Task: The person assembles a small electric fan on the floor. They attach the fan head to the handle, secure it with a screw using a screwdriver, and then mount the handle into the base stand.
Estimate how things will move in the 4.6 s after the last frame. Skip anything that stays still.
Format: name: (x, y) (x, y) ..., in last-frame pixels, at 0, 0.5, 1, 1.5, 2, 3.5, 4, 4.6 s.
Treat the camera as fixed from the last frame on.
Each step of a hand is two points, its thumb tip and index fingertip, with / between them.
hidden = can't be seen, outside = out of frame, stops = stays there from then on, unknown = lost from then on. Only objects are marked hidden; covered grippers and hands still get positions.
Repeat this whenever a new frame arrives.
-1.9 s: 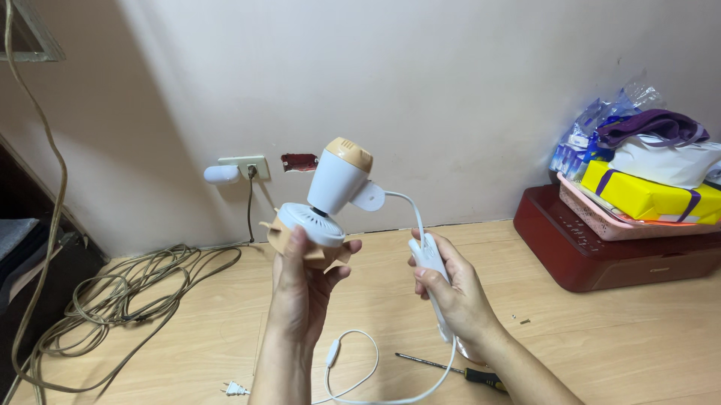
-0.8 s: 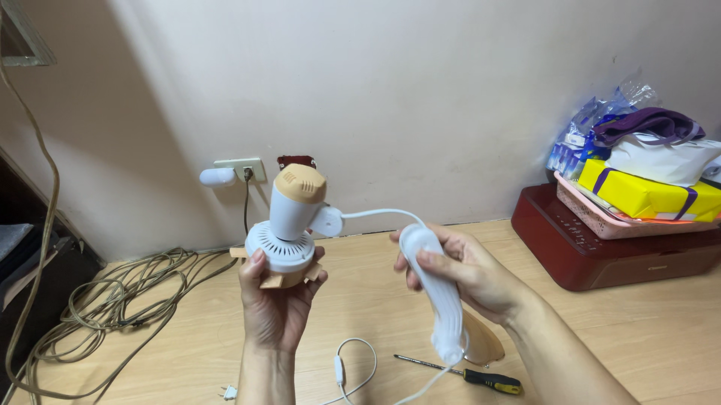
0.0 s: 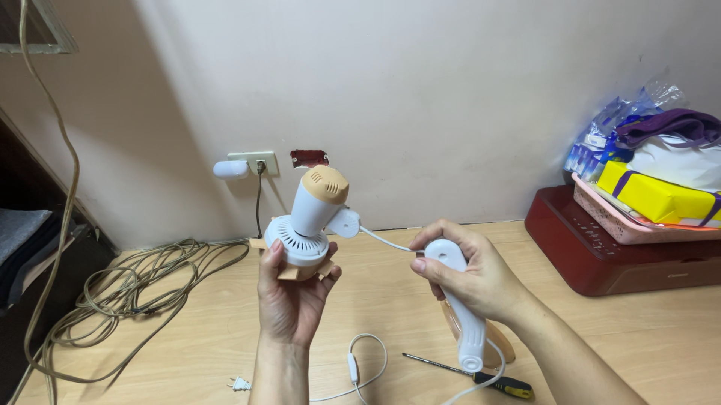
white and tan fan motor head: (309, 223) (337, 218) (332, 217) (261, 221) (249, 225) (295, 205) (327, 217) (371, 260)
white fan handle: (462, 304) (403, 286) (384, 302) (340, 278) (329, 278) (401, 295) (408, 287) (453, 253)
white power cord with switch and plug: (353, 368) (353, 368) (353, 368) (374, 346) (365, 350) (349, 352) stops
left hand: (274, 243)/(298, 226) (322, 250)/(338, 220) (374, 261)/(362, 241) (313, 243)/(303, 230) (298, 246)/(292, 233) (316, 245)/(295, 217) (316, 244)/(303, 218) (393, 267)/(376, 240)
right hand: (413, 262)/(408, 242) (411, 254)/(411, 219) (384, 233)/(384, 206) (360, 332)/(365, 339) (353, 347)/(363, 346) (374, 273)/(379, 230) (379, 261)/(384, 229) (424, 266)/(413, 243)

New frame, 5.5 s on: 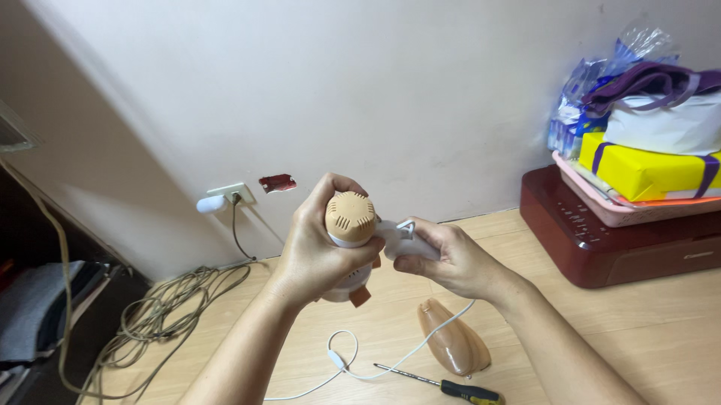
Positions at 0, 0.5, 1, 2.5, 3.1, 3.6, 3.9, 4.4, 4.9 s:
white and tan fan motor head: (350, 239) (356, 256) (356, 274) (305, 304) (324, 323) (344, 333) (366, 367) (370, 350) (422, 342)
white fan handle: (419, 245) (428, 256) (431, 262) (400, 257) (431, 254) (438, 257) (436, 280) (438, 277) (456, 274)
left hand: (382, 241)/(363, 200) (386, 256)/(368, 219) (388, 273)/(367, 224) (322, 277)/(286, 261) (350, 307)/(318, 282) (376, 319)/(345, 287) (383, 377)/(402, 323) (386, 355)/(393, 294) (432, 351)/(428, 268)
right hand: (396, 264)/(391, 243) (399, 277)/(398, 253) (407, 297)/(405, 259) (441, 261)/(439, 271) (475, 228)/(479, 236) (473, 230)/(473, 243) (466, 241)/(472, 253) (457, 254)/(455, 263) (458, 250)/(455, 260)

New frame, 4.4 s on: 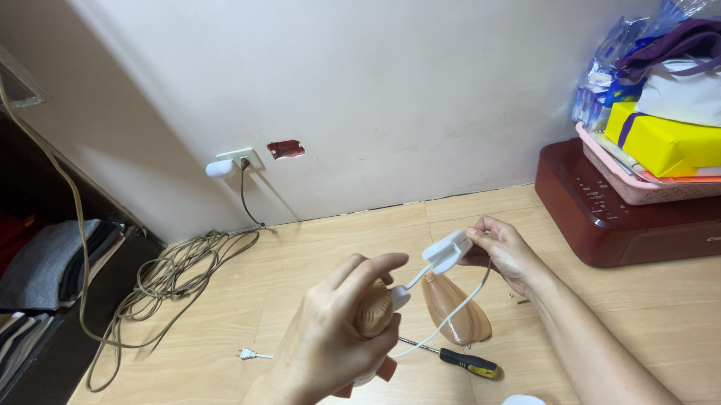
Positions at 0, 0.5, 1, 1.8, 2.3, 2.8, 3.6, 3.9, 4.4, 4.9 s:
white and tan fan motor head: (374, 317) (425, 310) (434, 296) (360, 340) (380, 363) (365, 349) (340, 332) (331, 332) (328, 314) (331, 304)
white fan handle: (448, 251) (467, 249) (453, 248) (399, 253) (399, 256) (394, 276) (413, 280) (415, 276) stops
left hand: (389, 322)/(399, 263) (435, 321)/(435, 236) (445, 310)/(440, 237) (372, 286)/(353, 253) (374, 299)/(363, 274) (380, 297)/(367, 275) (352, 314)/(348, 299) (346, 304)/(352, 294) (340, 299)/(347, 274) (342, 291)/(350, 267)
right hand: (470, 229)/(467, 238) (470, 224)/(467, 234) (473, 224)/(473, 236) (423, 248)/(435, 255) (417, 252)/(426, 255) (409, 290)/(394, 261) (429, 290)/(415, 264) (429, 290)/(417, 265) (427, 286)/(415, 265) (430, 279)/(418, 261)

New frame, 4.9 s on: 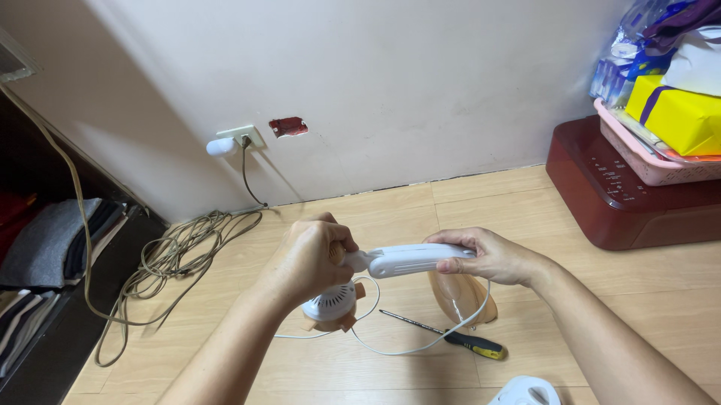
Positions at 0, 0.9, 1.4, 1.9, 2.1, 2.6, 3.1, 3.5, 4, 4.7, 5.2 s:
white and tan fan motor head: (332, 290) (258, 222) (258, 187) (251, 217) (247, 224) (247, 236) (252, 237) (280, 244) (316, 202) (297, 178) (317, 159)
white fan handle: (419, 259) (339, 186) (302, 152) (307, 187) (306, 186) (317, 199) (305, 185) (343, 264) (363, 262) (339, 267) (341, 245)
left hand: (344, 277)/(352, 252) (257, 202)/(240, 119) (212, 154)/(208, 144) (221, 181)/(244, 162) (224, 187)/(247, 161) (236, 199)/(257, 168) (262, 209)/(253, 177) (304, 239)/(248, 161) (302, 260)/(294, 196) (258, 217)/(262, 176) (260, 197)/(310, 174)
right hand: (435, 265)/(423, 247) (343, 201)/(335, 174) (294, 164)/(301, 149) (253, 186)/(273, 184) (251, 196)/(273, 192) (262, 214)/(286, 203) (277, 210)/(302, 179) (288, 230)/(304, 215) (353, 194)/(363, 180) (321, 206)/(336, 191) (335, 189)/(347, 169)

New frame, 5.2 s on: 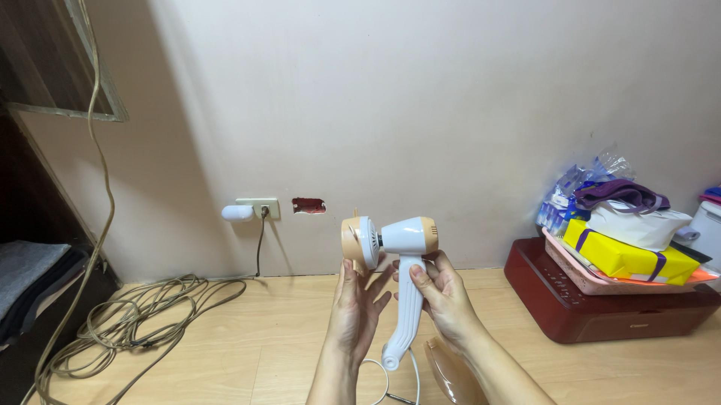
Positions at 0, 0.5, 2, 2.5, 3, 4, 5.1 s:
white and tan fan motor head: (389, 239) (380, 237) (390, 245) (395, 349) (409, 379) (424, 382) (328, 387)
white fan handle: (408, 312) (407, 307) (439, 307) (464, 340) (460, 347) (471, 346) (366, 331)
left hand: (344, 264)/(367, 249) (384, 272)/(364, 242) (339, 252)/(344, 246) (407, 325)/(404, 330) (423, 357)/(399, 344) (442, 356)/(415, 344) (346, 361)/(337, 366)
right hand: (414, 265)/(410, 250) (407, 260)/(404, 244) (426, 253)/(414, 243) (419, 312)/(416, 305) (463, 363)/(433, 328) (482, 359)/(459, 323) (508, 342)/(508, 343)

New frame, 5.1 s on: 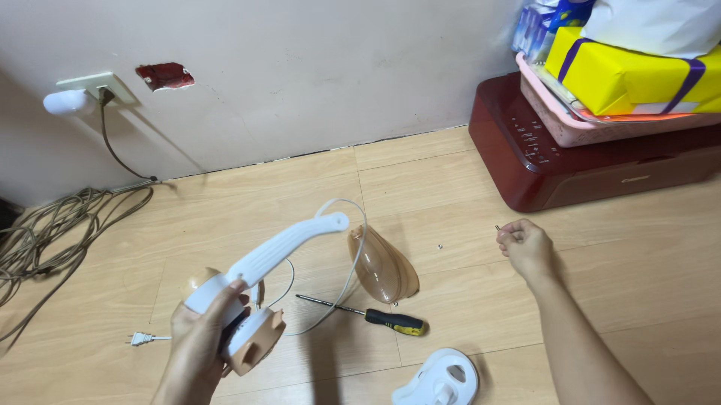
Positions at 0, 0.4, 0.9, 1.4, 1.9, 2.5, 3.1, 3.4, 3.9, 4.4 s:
white and tan fan motor head: (225, 315) (319, 313) (308, 326) (317, 317) (320, 323) (316, 322) (309, 335) (274, 363) (285, 357) (265, 348)
white fan handle: (282, 245) (382, 254) (366, 264) (370, 257) (375, 268) (377, 276) (394, 303) (336, 319) (344, 377) (260, 373)
small screw: (498, 228) (461, 226) (424, 223) (334, 288) (339, 291) (339, 290) (333, 304) (268, 333) hidden hidden
small metal nut: (440, 246) (440, 246) (440, 246) (440, 246) (440, 246) (440, 246) (440, 246) (440, 246) (447, 244) (354, 236)
left hand: (247, 285)/(245, 289) (334, 285)/(321, 281) (322, 296)/(306, 290) (333, 291)/(308, 281) (341, 294)/(311, 282) (339, 297)/(312, 281) (326, 310)/(316, 297) (270, 336)/(284, 315) (292, 377)/(312, 334) (251, 356)/(280, 324)
right hand: (495, 233)/(497, 233) (463, 233)/(464, 230) (435, 228)/(432, 221) (338, 292)/(338, 286) (343, 295)/(341, 289) (345, 291)/(353, 280) (396, 231)/(396, 225) (469, 248)/(469, 244) (455, 257)/(462, 245) (369, 255)/(365, 259)

